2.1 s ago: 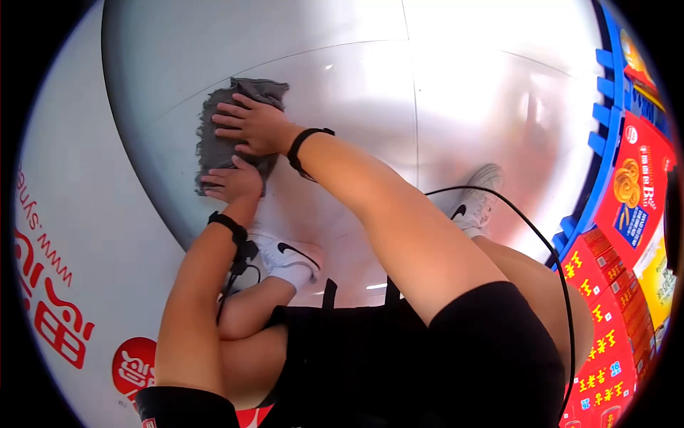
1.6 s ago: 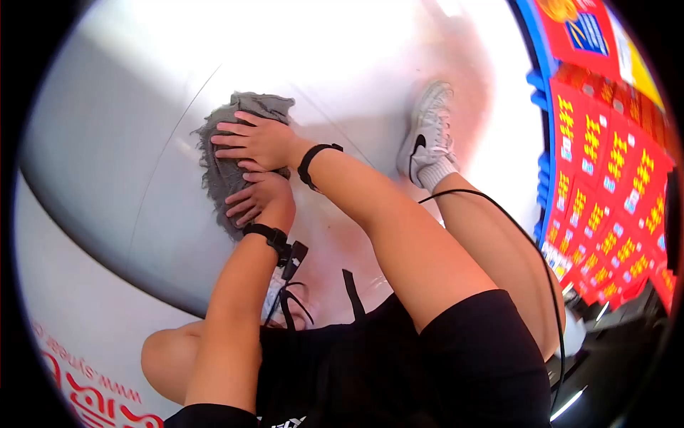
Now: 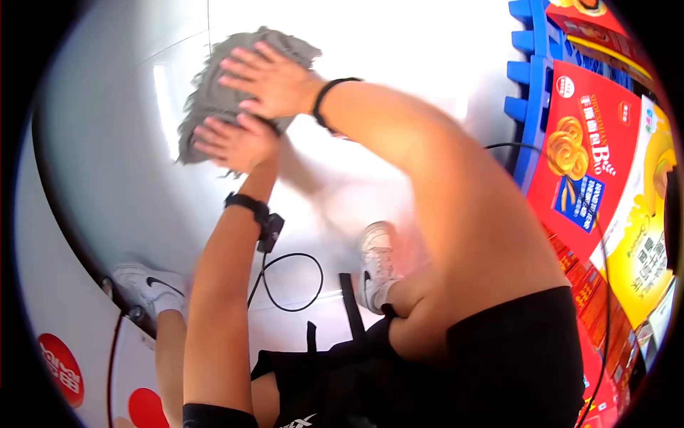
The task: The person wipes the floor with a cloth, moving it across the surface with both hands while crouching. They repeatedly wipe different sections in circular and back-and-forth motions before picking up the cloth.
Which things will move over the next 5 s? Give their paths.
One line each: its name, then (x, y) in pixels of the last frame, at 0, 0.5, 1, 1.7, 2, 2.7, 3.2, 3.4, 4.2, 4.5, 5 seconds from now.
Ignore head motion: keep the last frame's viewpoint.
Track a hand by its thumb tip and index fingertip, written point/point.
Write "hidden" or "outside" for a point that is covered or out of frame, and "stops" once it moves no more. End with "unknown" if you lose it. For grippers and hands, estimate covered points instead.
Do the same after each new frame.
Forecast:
gray frayed cloth: (242, 94) (434, 75) (440, 176) (237, 132) (128, 171) (163, 257) (170, 255) (159, 244) (195, 259) (175, 254) (175, 204)
left hand: (243, 114)/(208, 119) (439, 104)/(427, 69) (419, 204)/(440, 176) (204, 138)/(212, 116) (111, 182)/(97, 163) (174, 269)/(157, 269) (168, 253)/(151, 248) (154, 240)/(138, 235) (195, 256)/(177, 246) (168, 260)/(158, 263) (184, 208)/(167, 216)
right hand: (245, 103)/(224, 79) (443, 70)/(463, 56) (447, 185)/(465, 187) (248, 174)/(282, 143) (145, 205)/(137, 176) (188, 267)/(169, 253) (185, 268)/(169, 252) (169, 254)/(155, 240) (209, 264)/(191, 250) (187, 262)/(170, 252) (175, 189)/(154, 185)

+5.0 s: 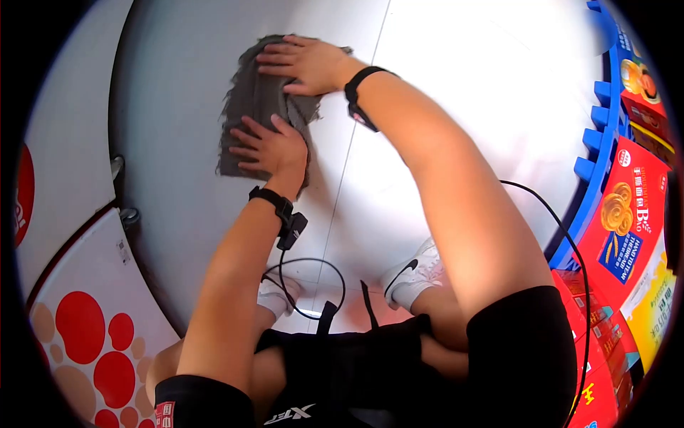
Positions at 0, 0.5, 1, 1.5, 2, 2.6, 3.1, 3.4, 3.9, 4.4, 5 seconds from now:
gray frayed cloth: (269, 105) (493, 114) (441, 164) (281, 127) (232, 189) (285, 217) (475, 212) (479, 256) (456, 254) (437, 240) (310, 260)
left hand: (276, 117)/(243, 118) (485, 125)/(497, 104) (425, 168)/(448, 157) (263, 111)/(280, 81) (218, 188)/(202, 160) (279, 224)/(240, 210) (468, 239)/(470, 211) (466, 272)/(486, 262) (439, 260)/(465, 258) (422, 272)/(442, 250) (290, 254)/(307, 238)
right hand: (287, 85)/(263, 65) (503, 122)/(533, 120) (445, 175)/(470, 197) (263, 159)/(297, 143) (242, 228)/(251, 199) (316, 245)/(305, 215) (490, 219)/(513, 203) (475, 267)/(489, 279) (439, 266)/(456, 279) (440, 253)/(466, 246) (297, 275)/(324, 271)

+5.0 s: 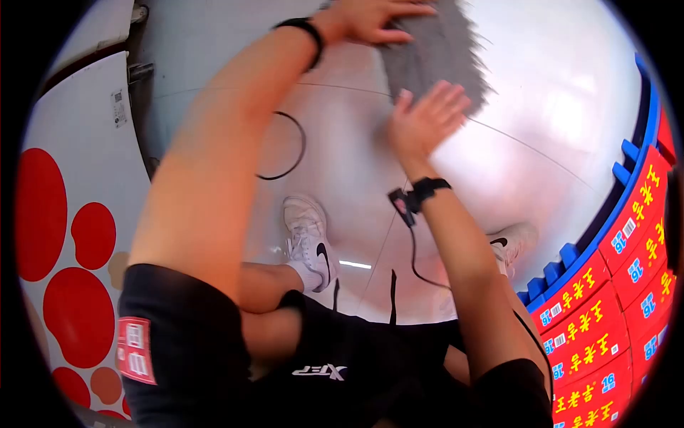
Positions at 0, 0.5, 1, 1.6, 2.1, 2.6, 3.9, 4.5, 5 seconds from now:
gray frayed cloth: (431, 53) (256, 79) (336, 130) (544, 149) (530, 214) (510, 144) (449, 92) (460, 116) (559, 213)
left hand: (405, 37)/(432, 7) (241, 76)/(222, 57) (328, 133)/(292, 133) (534, 177)/(545, 153) (513, 236)/(527, 219) (500, 156)/(485, 129) (430, 74)/(445, 48) (457, 128)/(444, 99) (546, 224)/(561, 214)
right hand: (404, 93)/(445, 81) (269, 134)/(278, 100) (365, 144)/(365, 126) (569, 153)/(578, 138) (541, 223)/(552, 228) (536, 121)/(544, 97) (422, 100)/(454, 72) (470, 113)/(466, 87) (564, 219)/(571, 226)

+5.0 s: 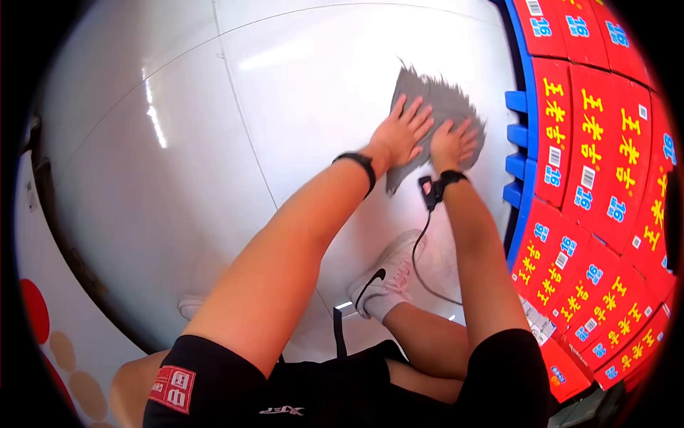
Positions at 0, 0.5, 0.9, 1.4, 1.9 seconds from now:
gray frayed cloth: (433, 120) (355, 159) (268, 170) (237, 136) outside
left hand: (420, 148)/(429, 119) (348, 158)/(353, 140) (276, 198)/(279, 178) (237, 139)/(248, 91) (502, 399)/(315, 343)
right hand: (449, 120)/(470, 119) (354, 164)/(375, 180) (255, 170)/(279, 161) (240, 100)/(226, 95) outside/(450, 415)

